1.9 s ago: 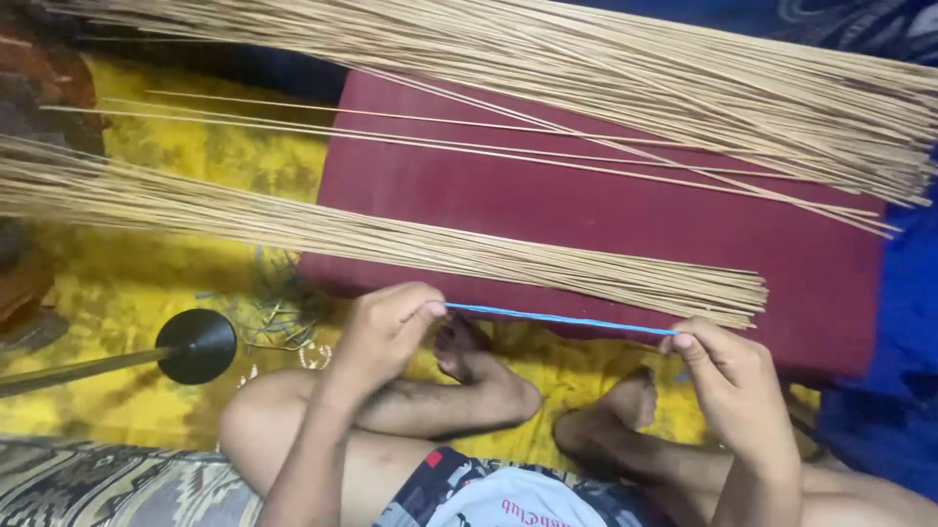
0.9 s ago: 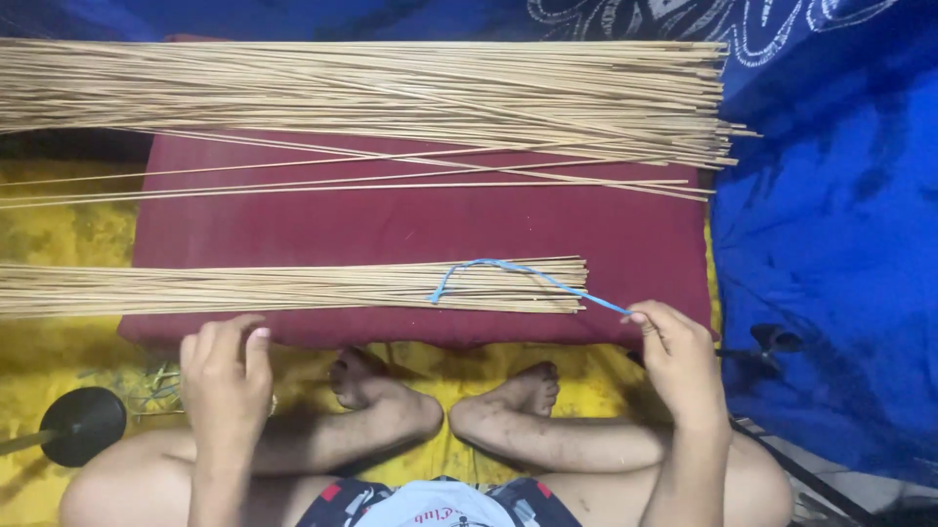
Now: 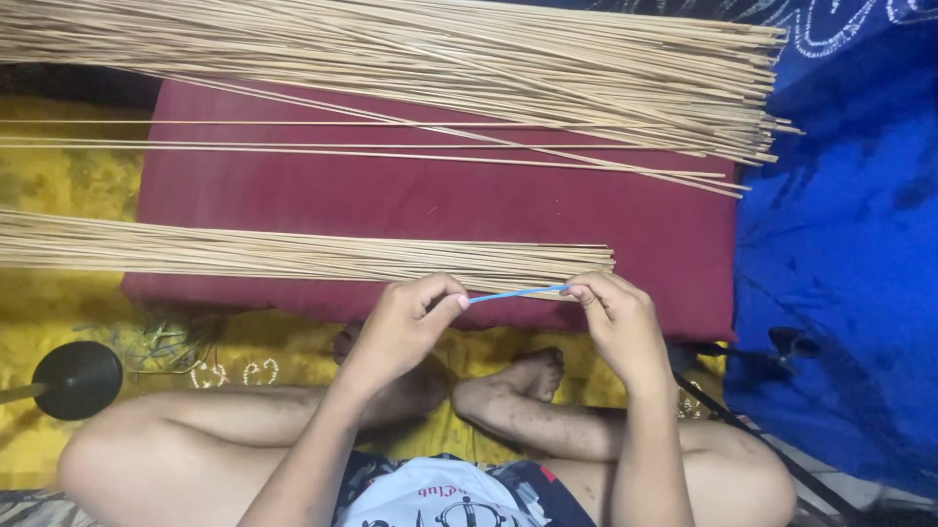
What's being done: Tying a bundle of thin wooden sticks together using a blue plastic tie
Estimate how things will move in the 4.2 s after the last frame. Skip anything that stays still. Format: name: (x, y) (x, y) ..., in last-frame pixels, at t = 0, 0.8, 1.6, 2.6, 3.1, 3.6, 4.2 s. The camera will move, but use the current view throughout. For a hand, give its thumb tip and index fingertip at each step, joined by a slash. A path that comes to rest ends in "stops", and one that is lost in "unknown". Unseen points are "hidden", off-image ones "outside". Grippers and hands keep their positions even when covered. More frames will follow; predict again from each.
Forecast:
blue plastic tie: (506, 294) (478, 258) (469, 264) (467, 261) (485, 255) (481, 261) (515, 244)
small bundle of thin wooden sticks: (311, 256) (311, 256) (310, 240) stops
left hand: (462, 302)/(470, 306) (469, 283)/(471, 282) (467, 274)/(464, 274) (466, 273)/(462, 272) (473, 268)/(479, 233) (477, 267)/(491, 215) (476, 277)/(484, 268)
right hand: (571, 284)/(563, 291) (518, 298)/(528, 233) (505, 294)/(511, 260) (498, 295)/(505, 268) (514, 289)/(516, 262) (519, 295)/(518, 230) (514, 292)/(513, 281)

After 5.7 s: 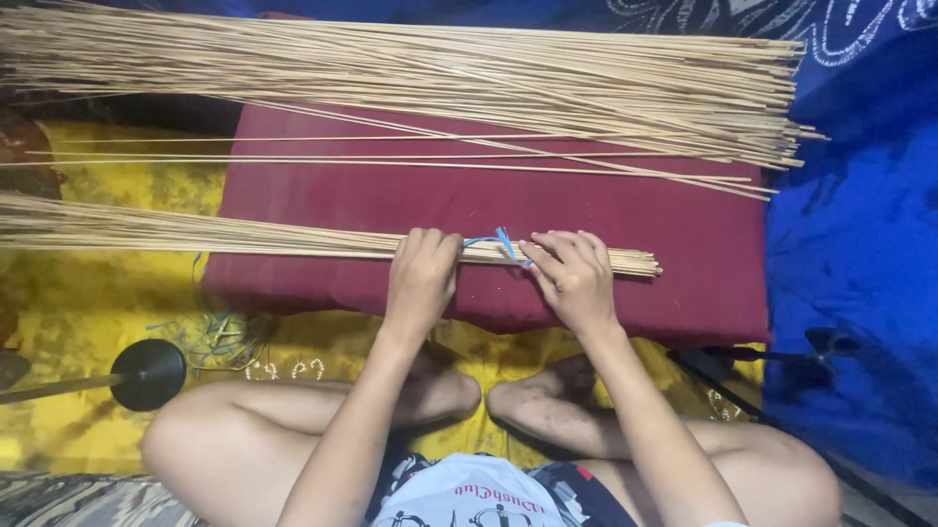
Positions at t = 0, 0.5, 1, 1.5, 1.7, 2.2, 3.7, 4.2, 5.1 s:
blue plastic tie: (506, 249) (492, 236) (507, 226) (509, 223) (510, 225) (500, 232) (496, 252) (497, 214) (509, 221)
left hand: (453, 251)/(459, 246) (481, 245)/(489, 235) (496, 245)/(498, 230) (503, 239)/(499, 239) (501, 239)/(501, 238) (469, 247)/(452, 205) (469, 233)/(478, 244) (493, 241)/(502, 248) (515, 201)/(513, 205)
right hand: (530, 263)/(522, 249) (489, 245)/(483, 244) (499, 228)/(497, 217) (501, 260)/(500, 241) (498, 251)/(500, 251) (501, 245)/(502, 245) (530, 220)/(514, 220) (519, 217)/(504, 206) (498, 248)/(498, 248)

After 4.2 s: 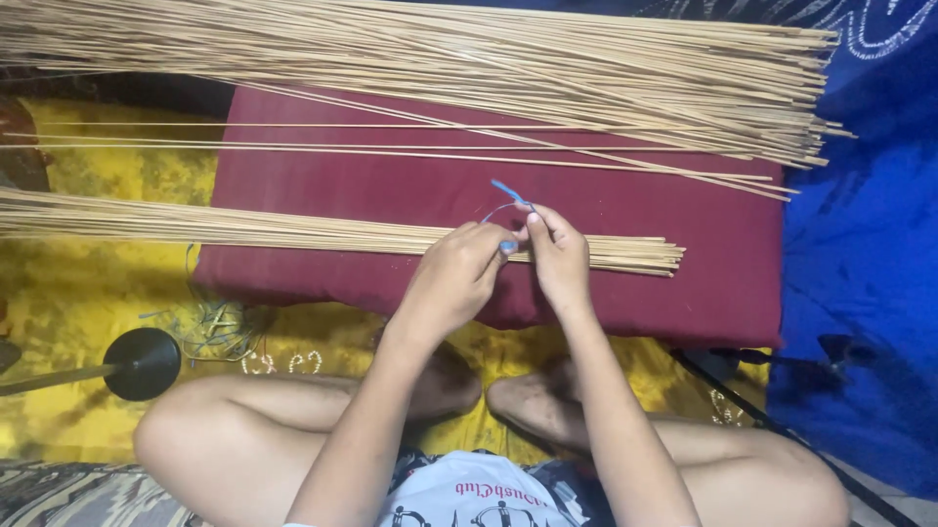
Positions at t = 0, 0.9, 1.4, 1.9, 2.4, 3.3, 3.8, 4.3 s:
blue plastic tie: (510, 214) (522, 220) (523, 226) (523, 232) (520, 233) (518, 233) (515, 242) (512, 241)
left hand: (507, 245)/(515, 252) (530, 201)/(527, 205) (510, 234)/(510, 235) (508, 241)/(505, 240) (507, 231)/(509, 236) (518, 246)/(520, 242) (511, 248)/(518, 245) (507, 247)/(515, 242)
right hand: (532, 216)/(517, 203) (508, 247)/(508, 247) (514, 242)/(513, 239) (518, 239)/(520, 241) (519, 241)/(520, 236) (521, 236)/(519, 226) (522, 240)/(516, 242) (522, 259)/(515, 236)

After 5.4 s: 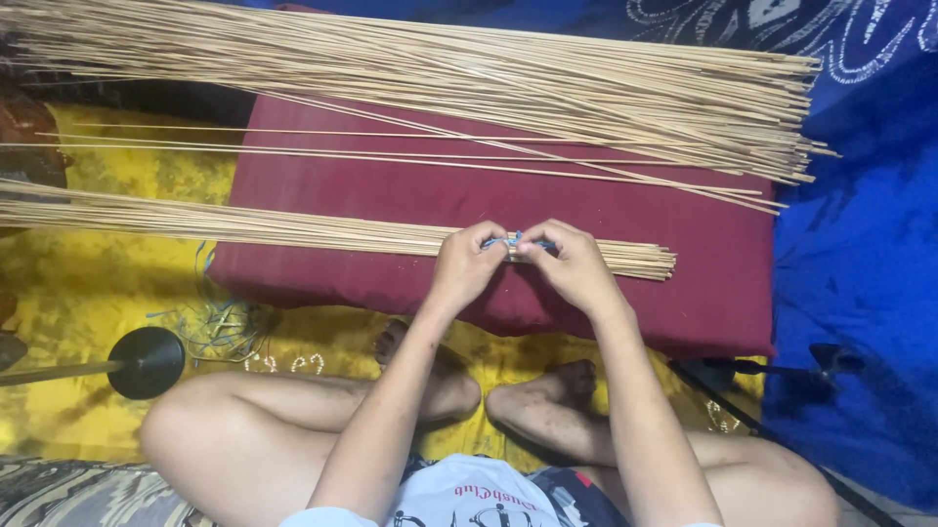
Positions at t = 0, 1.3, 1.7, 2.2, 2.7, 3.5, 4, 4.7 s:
blue plastic tie: (513, 242) (513, 252) (498, 252) (491, 259) (488, 259) (484, 263) stops
small bundle of thin wooden sticks: (352, 234) (357, 253) (353, 234) (351, 230) (350, 227) (337, 227) (343, 227) (349, 229)
left hand: (503, 246)/(511, 243) (469, 259)/(480, 260) (447, 248)/(452, 260) (463, 256)/(458, 273) (457, 260)/(454, 279) (464, 262)/(463, 278) (469, 267)/(465, 284) (468, 277)/(470, 293)
right hand: (523, 249)/(516, 243) (552, 228)/(550, 236) (519, 204)/(524, 214) (511, 185)/(511, 205) (508, 185)/(509, 205) (485, 236)/(491, 244) (492, 199)/(477, 211) (486, 194)/(470, 203)

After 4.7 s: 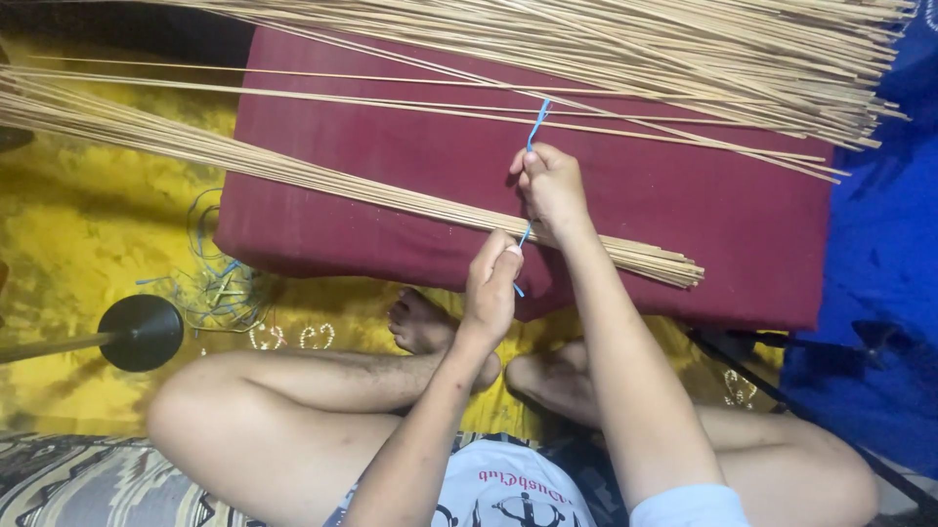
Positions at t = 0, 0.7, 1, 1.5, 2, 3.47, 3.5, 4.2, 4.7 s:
blue plastic tie: (525, 234) (530, 225) (531, 228) (527, 233) (529, 242) (535, 261) (534, 264) (543, 267) (542, 257)
small bundle of thin wooden sticks: (377, 195) (383, 196) (376, 196) (382, 198) (394, 227) (399, 236) (396, 240) (401, 248) (405, 241)
left hand: (515, 252)/(517, 270) (504, 253)/(506, 273) (500, 250)/(506, 264) (481, 239)/(482, 205) (470, 245)/(465, 236) (509, 261)/(515, 246) (508, 261)/(514, 246) (451, 254)/(444, 259) (455, 254)/(443, 253)
right hand: (529, 156)/(510, 166) (541, 148)/(520, 159) (559, 137)/(540, 127) (615, 276)/(614, 248) (747, 250)/(714, 221) (748, 240)/(657, 223) (742, 239)/(654, 223) (800, 239)/(712, 197) (791, 228)/(682, 207)

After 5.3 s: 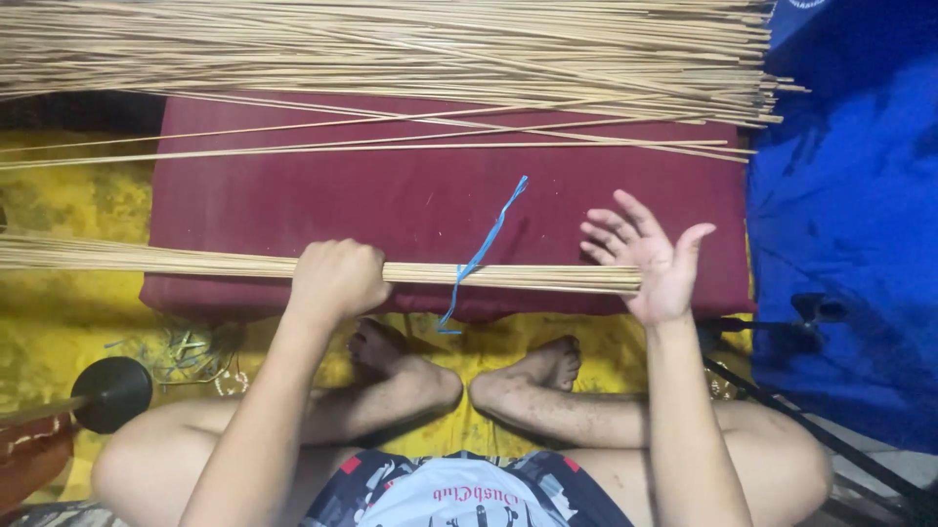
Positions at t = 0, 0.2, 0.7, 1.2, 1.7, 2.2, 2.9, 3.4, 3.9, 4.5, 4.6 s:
blue plastic tie: (463, 272) (461, 265) (459, 263) (462, 259) (463, 257) (464, 254) (463, 253) (463, 251) (463, 255) (453, 254) (451, 254)
small bundle of thin wooden sticks: (315, 269) (314, 262) (328, 265) (324, 265) (320, 266) (321, 268) (320, 267) (319, 268) (316, 268) (320, 247) (319, 248)
left hand: (379, 279)/(368, 279) (380, 275)/(369, 276) (373, 276)/(366, 278) (379, 276)/(369, 274) (381, 277)/(371, 272) (383, 276)/(371, 273) (381, 273)/(370, 272) (381, 273)/(369, 272) (380, 274)/(370, 275) (381, 273)/(368, 250) (386, 270)/(367, 249)
right hand: (715, 228)/(615, 192) (698, 232)/(595, 209) (634, 282)/(645, 274) (616, 270)/(631, 268) (624, 266)/(630, 270) (624, 288)/(615, 309) (590, 266)/(596, 269) (561, 289)/(566, 291) (682, 246)/(674, 228) (632, 232)/(596, 234) (628, 250)/(605, 235)

